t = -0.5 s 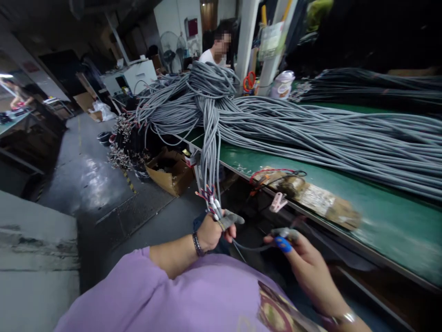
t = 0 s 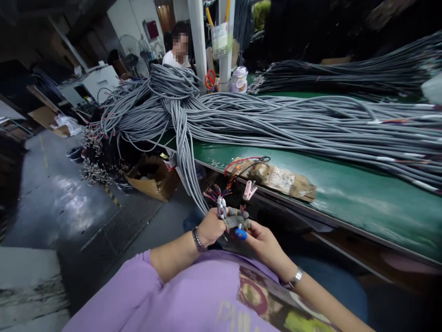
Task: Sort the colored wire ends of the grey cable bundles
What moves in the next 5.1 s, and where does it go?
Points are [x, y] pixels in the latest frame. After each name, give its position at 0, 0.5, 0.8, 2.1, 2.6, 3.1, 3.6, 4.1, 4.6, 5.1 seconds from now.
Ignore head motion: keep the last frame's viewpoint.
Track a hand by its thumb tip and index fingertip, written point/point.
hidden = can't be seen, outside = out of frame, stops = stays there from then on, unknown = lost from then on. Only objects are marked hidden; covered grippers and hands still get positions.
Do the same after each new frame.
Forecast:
bunch of grey cables with colored wire ends: [202, 201] [201, 200] [201, 201] [199, 196] [200, 196] [198, 195] [199, 196] [198, 197] [199, 193] [201, 190]
left hand: [247, 219]/[247, 216] [244, 216]/[247, 216] [241, 210]/[242, 213] [239, 208]/[235, 218] [242, 210]/[236, 218] [240, 207]/[233, 217] [242, 210]/[235, 219] [239, 207]/[234, 216] [242, 206]/[234, 212] [248, 206]/[241, 209]
right hand: [234, 235]/[237, 232] [233, 233]/[231, 231] [240, 227]/[240, 228] [243, 213]/[246, 218] [238, 206]/[241, 212] [240, 208]/[242, 212] [239, 205]/[241, 213] [240, 205]/[242, 212] [258, 191]/[250, 199] [260, 181]/[246, 192]

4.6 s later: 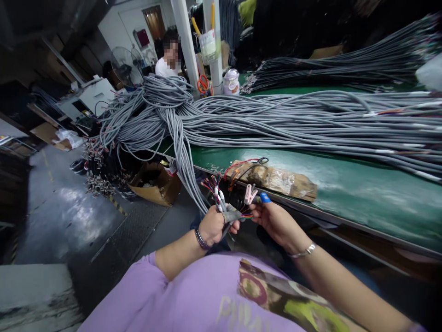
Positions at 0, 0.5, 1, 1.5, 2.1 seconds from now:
right hand: [258, 194]/[252, 203] [259, 185]/[246, 196] [261, 184]/[247, 193] [256, 187]/[247, 194] [257, 184]/[246, 193]

